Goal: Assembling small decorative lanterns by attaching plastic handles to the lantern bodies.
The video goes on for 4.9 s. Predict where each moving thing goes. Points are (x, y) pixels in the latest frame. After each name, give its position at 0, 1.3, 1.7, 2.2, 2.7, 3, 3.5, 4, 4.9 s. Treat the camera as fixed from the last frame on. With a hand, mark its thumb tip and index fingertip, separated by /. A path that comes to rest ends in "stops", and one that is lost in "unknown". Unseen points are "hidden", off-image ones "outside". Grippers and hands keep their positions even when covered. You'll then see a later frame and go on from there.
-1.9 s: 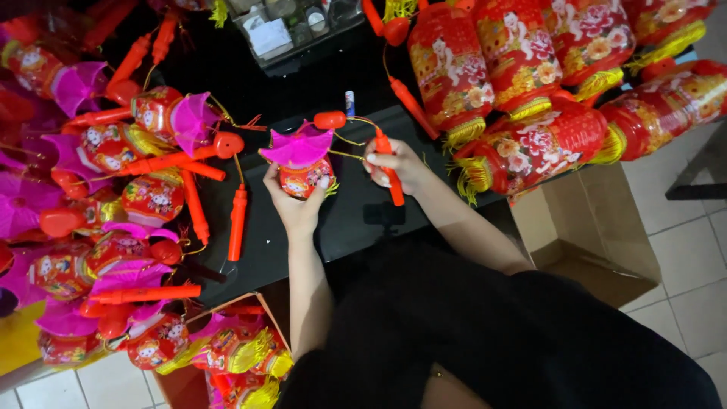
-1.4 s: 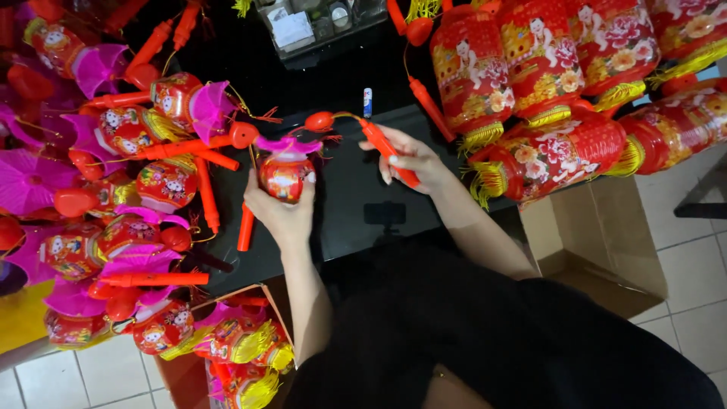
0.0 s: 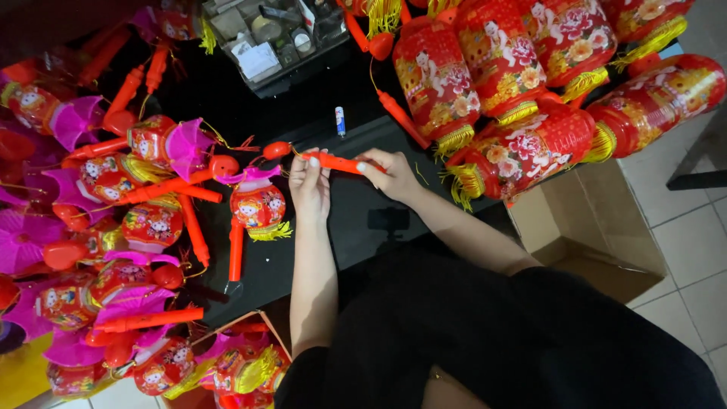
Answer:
red plastic tube handle: (338, 164) (344, 157) (354, 146) (328, 163) (334, 168) (341, 172) (349, 176) (332, 157) (337, 154)
blue and white battery: (340, 120) (340, 120) (340, 120) (340, 120) (344, 116) (354, 131) (352, 133) hidden hidden
left hand: (315, 159)/(313, 153) (305, 157)/(307, 150) (295, 156)/(300, 150) (322, 159)/(320, 147) (328, 156)/(330, 149) (341, 159)/(340, 152) (356, 165)/(351, 155) (328, 156)/(321, 149) (300, 139)/(303, 135)
right hand: (358, 166)/(354, 164) (363, 162)/(360, 141) (367, 158)/(362, 144) (347, 164)/(340, 152) (333, 121)/(341, 110) (354, 123)/(352, 113) (356, 127)/(352, 116) (336, 167)/(329, 135) (342, 161)/(336, 147)

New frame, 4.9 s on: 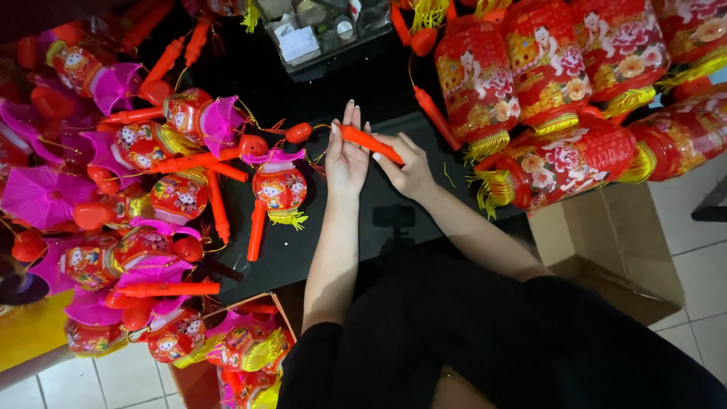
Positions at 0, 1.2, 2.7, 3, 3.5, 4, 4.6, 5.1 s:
left hand: (336, 126)/(340, 122) (351, 130)/(348, 120) (353, 134)/(348, 119) (356, 134)/(350, 120) (357, 134)/(351, 120) (358, 135)/(351, 121) (368, 140)/(360, 126) (370, 142)/(364, 127)

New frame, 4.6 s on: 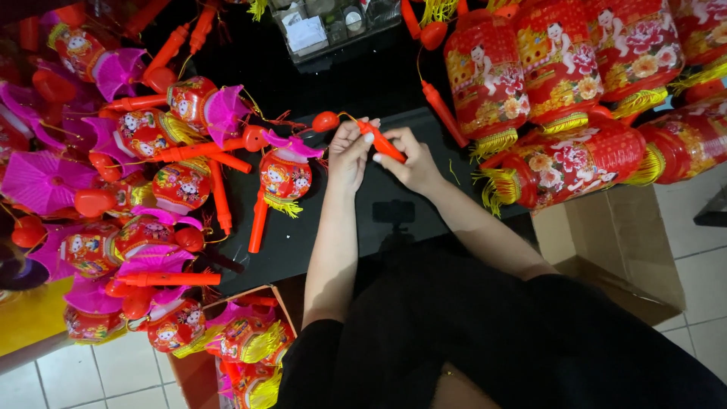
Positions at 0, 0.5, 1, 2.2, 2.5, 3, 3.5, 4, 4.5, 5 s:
small red lantern with magenta roof: (286, 173) (286, 173) (319, 147) (348, 149) (347, 149) (349, 149) (369, 168) (363, 178) (365, 199) (364, 196)
red plastic tube handle: (382, 142) (382, 141) (403, 134) (405, 132) (405, 134) (404, 134) (411, 154) (405, 178) (402, 194) (402, 185)
left hand: (372, 135)/(365, 119) (375, 136)/(369, 121) (383, 164)/(375, 144) (326, 156)/(331, 132) (324, 156)/(331, 132) (327, 156)/(335, 133) (384, 202)/(352, 148) (378, 196)/(356, 163) (369, 207)/(343, 167) (378, 223)/(348, 189)
right hand: (380, 159)/(383, 137) (391, 145)/(379, 137) (405, 122)/(390, 127) (404, 123)/(389, 128) (403, 124)/(390, 131) (402, 125)/(388, 130) (399, 168)/(400, 158) (401, 183)/(396, 168) (419, 215)/(406, 219) (417, 209)/(405, 206)

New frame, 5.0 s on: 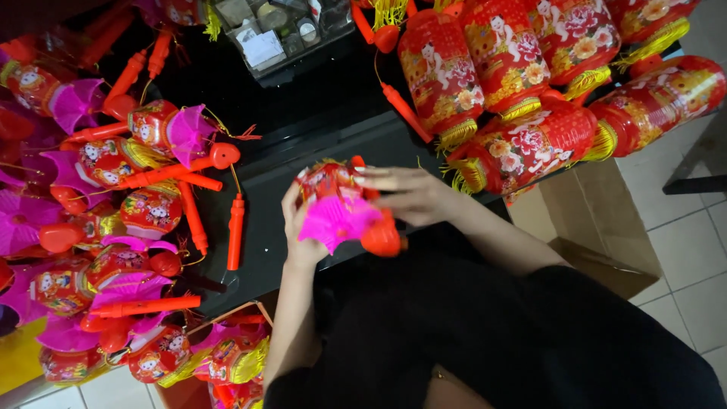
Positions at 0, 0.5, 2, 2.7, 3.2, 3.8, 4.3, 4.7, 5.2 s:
small red lantern with magenta roof: (333, 202) (335, 184) (332, 169) (331, 165) (334, 164) (328, 162) (345, 155) (338, 157) (342, 162)
red plastic tube handle: (367, 187) (378, 175) (373, 157) (373, 158) (377, 156) stops
left hand: (353, 228)/(319, 198) (307, 191)/(338, 178) (320, 186)/(321, 156) (335, 189)/(316, 150) (315, 175)/(316, 152) (308, 172)/(310, 154) (323, 171)/(326, 150) (341, 181)/(322, 151) (319, 173)/(326, 152)
right hand: (384, 208)/(373, 208) (386, 157)/(368, 161) (354, 175)/(343, 132) (351, 166)/(345, 139) (359, 162)/(347, 142) (356, 165)/(348, 141) (368, 147)/(358, 146) (360, 160)/(357, 141) (368, 155)/(353, 149)

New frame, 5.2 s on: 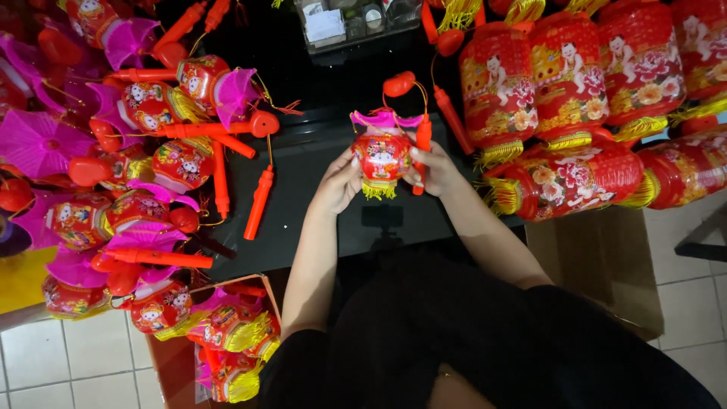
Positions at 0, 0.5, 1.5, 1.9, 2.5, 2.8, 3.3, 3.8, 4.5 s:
small red lantern with magenta roof: (382, 152) (366, 157) (351, 161) (360, 161) (373, 193) (359, 218) (351, 225) (329, 171) (298, 141)
red plastic tube handle: (421, 155) (418, 153) (416, 152) (417, 146) (408, 149) (408, 140) (409, 149) (411, 140) (410, 154)
left hand: (357, 159)/(367, 140) (352, 154)/(358, 140) (313, 164)/(358, 140) (329, 165)/(364, 144) (382, 211)/(328, 135) (361, 199)/(379, 181) (378, 199)/(369, 179) (355, 178)/(306, 137) (400, 142)/(404, 124)
right hand: (410, 151)/(395, 142) (405, 149)/(396, 138) (424, 139)/(403, 145) (425, 133)/(403, 139) (400, 170)/(397, 148) (419, 190)/(418, 163) (423, 194)/(424, 174) (419, 130)/(403, 125) (412, 143)/(406, 143)

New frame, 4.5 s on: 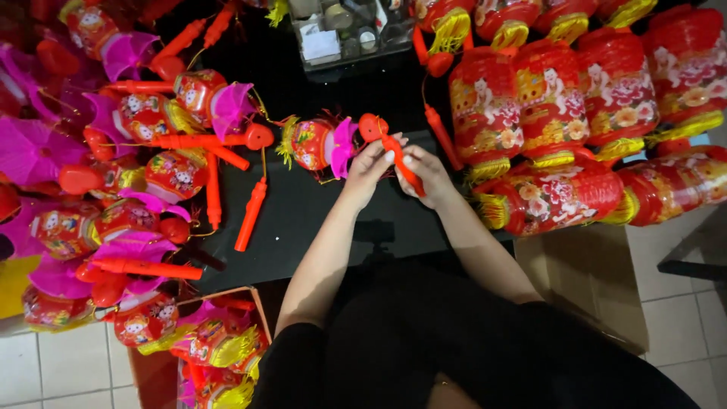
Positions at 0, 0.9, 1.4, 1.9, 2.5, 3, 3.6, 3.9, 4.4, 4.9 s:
red plastic tube handle: (403, 166) (393, 169) (376, 154) (375, 152) (374, 154) (371, 151) (381, 156) stops
left hand: (394, 154)/(398, 137) (389, 163)/(389, 145) (369, 154)/(370, 137) (363, 151)/(365, 134) (361, 153)/(364, 136) (356, 147)/(360, 134) stops
right hand: (405, 156)/(400, 156) (398, 163)/(393, 166) (396, 167)/(389, 158) (401, 162)/(397, 158) (403, 157)/(404, 177) (401, 160)/(398, 170) (397, 162)/(399, 172) (396, 159)/(398, 175) (390, 166)/(399, 158) (393, 163)/(398, 154)

